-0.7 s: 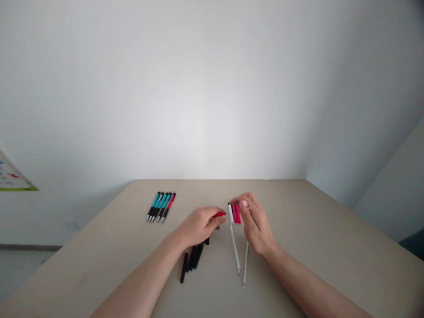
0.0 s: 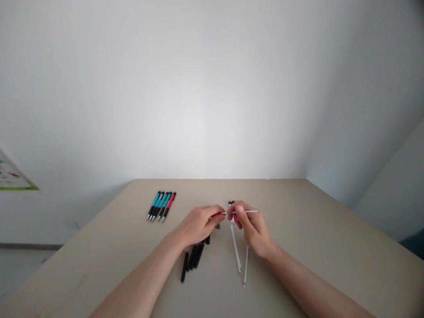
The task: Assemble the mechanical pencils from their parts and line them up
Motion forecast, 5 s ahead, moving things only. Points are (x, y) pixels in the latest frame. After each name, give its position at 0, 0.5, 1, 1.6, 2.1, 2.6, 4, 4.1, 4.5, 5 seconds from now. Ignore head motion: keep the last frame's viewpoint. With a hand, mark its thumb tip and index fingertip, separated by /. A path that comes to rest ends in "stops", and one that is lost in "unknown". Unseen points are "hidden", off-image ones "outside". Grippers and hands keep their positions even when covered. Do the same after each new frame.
pink pencil barrel: (217, 214) (212, 210) (214, 213) (214, 214) (214, 214) (214, 216) (210, 208) (210, 208) (211, 214) (211, 215)
thin white refill tube: (241, 212) (231, 203) (224, 210) (224, 211) (224, 213) (223, 213) (220, 202) (221, 202) (223, 211) (222, 212)
left hand: (223, 215)/(224, 220) (218, 209)/(217, 217) (220, 214)/(218, 223) (221, 216)/(220, 222) (221, 216)/(220, 222) (222, 218)/(221, 222) (215, 207)/(214, 214) (215, 208)/(214, 215) (218, 213)/(216, 222) (220, 216)/(218, 221)
right hand: (237, 207)/(227, 216) (239, 201)/(236, 203) (229, 208)/(229, 213) (230, 209)/(230, 213) (229, 211)/(229, 217) (230, 210)/(231, 216) (230, 214)/(226, 209) (230, 213)/(226, 208) (230, 208)/(230, 213) (230, 208)/(232, 218)

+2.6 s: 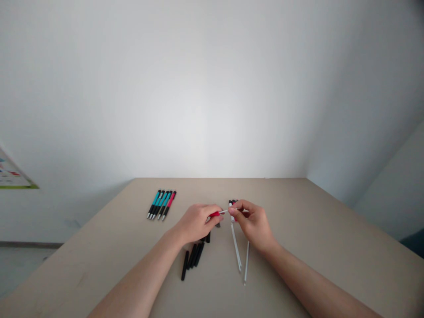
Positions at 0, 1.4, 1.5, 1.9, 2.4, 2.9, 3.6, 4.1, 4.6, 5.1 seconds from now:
pink pencil barrel: (214, 215) (210, 206) (210, 206) (211, 213) (211, 214) (210, 214) (209, 208) hidden hidden hidden
thin white refill tube: (223, 212) (220, 200) (221, 201) (223, 209) (223, 210) (222, 211) (219, 203) (215, 198) (216, 200) (218, 204)
small metal spring: hidden hidden hidden hidden hidden hidden hidden (219, 223) (220, 222) (229, 206)
left hand: (222, 217)/(221, 221) (215, 206)/(214, 213) (215, 206)/(214, 214) (218, 212)/(216, 220) (220, 214)/(218, 220) (219, 213)/(218, 220) (215, 206)/(212, 216) (210, 203)/(209, 211) (211, 204)/(210, 212) (213, 207)/(210, 217)
right hand: (230, 208)/(231, 215) (230, 213)/(226, 208) (230, 211)/(226, 207) (230, 206)/(230, 212) (230, 207)/(232, 217) (229, 207)/(232, 218) (227, 211)/(225, 210) (222, 227)/(217, 218) (224, 220)/(223, 219) (234, 209)/(228, 206)

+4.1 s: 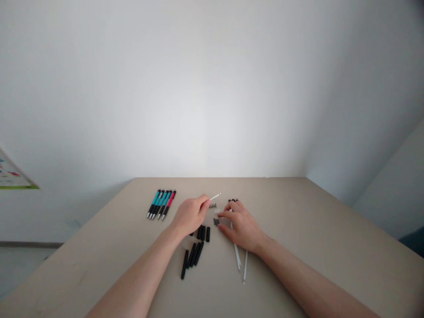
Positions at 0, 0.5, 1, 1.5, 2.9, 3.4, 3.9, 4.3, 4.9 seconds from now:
thin white refill tube: (215, 197) (215, 199) (217, 202) (220, 207) (213, 197) (213, 196) (214, 195) (214, 197) (218, 202)
small metal spring: (219, 222) (219, 221) (228, 204) (228, 204) (214, 197) (214, 196) (215, 195) (215, 196) hidden
long black plastic tube: (199, 254) (199, 254) (199, 254) (199, 254) (199, 254) (199, 254) (198, 255) (201, 259) (237, 201)
left hand: (210, 202)/(208, 210) (210, 203)/(209, 211) (212, 206)/(209, 215) (215, 209)/(211, 220) (208, 201)/(208, 207) (208, 200)/(208, 206) (209, 200)/(209, 206) (209, 200)/(209, 206) (213, 206)/(209, 215)
right hand: (221, 226)/(217, 217) (223, 219)/(222, 217) (233, 208)/(228, 205) (231, 204)/(229, 205) (225, 213)/(220, 209) (215, 235)/(207, 234) (208, 251)/(199, 251) (209, 255)/(202, 257) (232, 205)/(233, 202)

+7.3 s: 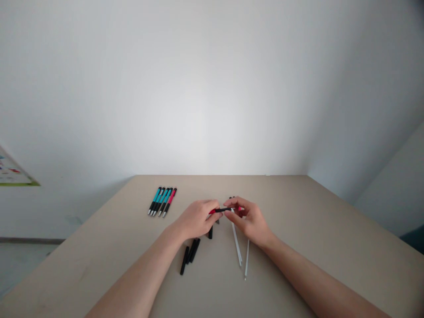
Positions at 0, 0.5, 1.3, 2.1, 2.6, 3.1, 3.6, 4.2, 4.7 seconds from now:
long black plastic tube: (224, 209) (221, 210) (222, 209) (221, 211) (223, 205) (216, 198) (216, 199) (221, 208) (221, 210)
short black grip sleeve: (210, 232) (210, 232) (210, 232) (210, 232) (210, 232) (211, 235) (227, 205) (244, 204) (235, 212)
left hand: (221, 213)/(217, 218) (221, 214)/(219, 218) (221, 213)/(220, 217) (222, 214)/(219, 218) (220, 208)/(216, 214) (215, 201)/(214, 206) (215, 202)/(213, 208) (222, 212)/(219, 216) (222, 220)/(217, 219)
right hand: (225, 212)/(224, 209) (227, 209)/(226, 212) (226, 209)/(225, 212) (226, 210)/(229, 219) (225, 209)/(230, 220) (216, 236)/(208, 236) (229, 210)/(222, 203) (244, 210)/(236, 206) (226, 212)/(225, 215)

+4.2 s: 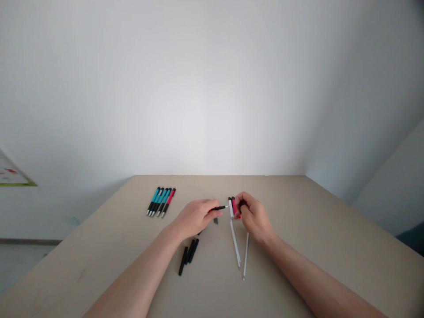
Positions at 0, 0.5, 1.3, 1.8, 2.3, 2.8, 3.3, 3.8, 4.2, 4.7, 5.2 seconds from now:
short black grip sleeve: (242, 204) (234, 211) (235, 214) (237, 212) (233, 202) (230, 202) (231, 205) (232, 202) (224, 208) (224, 208) (218, 212)
right hand: (242, 210)/(234, 206) (224, 212)/(224, 215) (224, 211)/(227, 221) (227, 207)/(226, 219) (236, 199)/(233, 197) (234, 202)/(233, 198) (233, 206)/(223, 202) (235, 199)/(233, 201) (229, 204)/(228, 206) (226, 210)/(223, 208) (224, 212)/(221, 215)

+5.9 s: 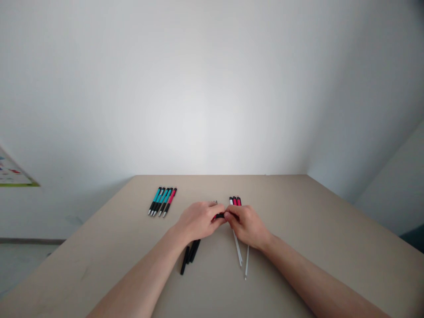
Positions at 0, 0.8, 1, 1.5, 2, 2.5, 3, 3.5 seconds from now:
pink pencil barrel: hidden hidden hidden hidden (202, 202) (203, 203) (208, 205) (210, 209)
short black grip sleeve: (220, 216) (215, 196) (212, 194) (212, 195) (208, 196) (209, 198) (214, 200) (218, 204)
left hand: (225, 219)/(221, 217) (212, 198)/(210, 207) (211, 196)/(207, 207) (209, 196)/(208, 205) (208, 202)/(209, 200) (209, 203)/(209, 204) (216, 205)/(214, 210) (223, 209)/(215, 216)
right hand: (227, 214)/(231, 225) (229, 212)/(225, 214) (230, 213)/(223, 211) (227, 217)/(218, 209) (226, 217)/(218, 210) (228, 216)/(219, 209) (223, 213)/(220, 207) (224, 213)/(222, 212)

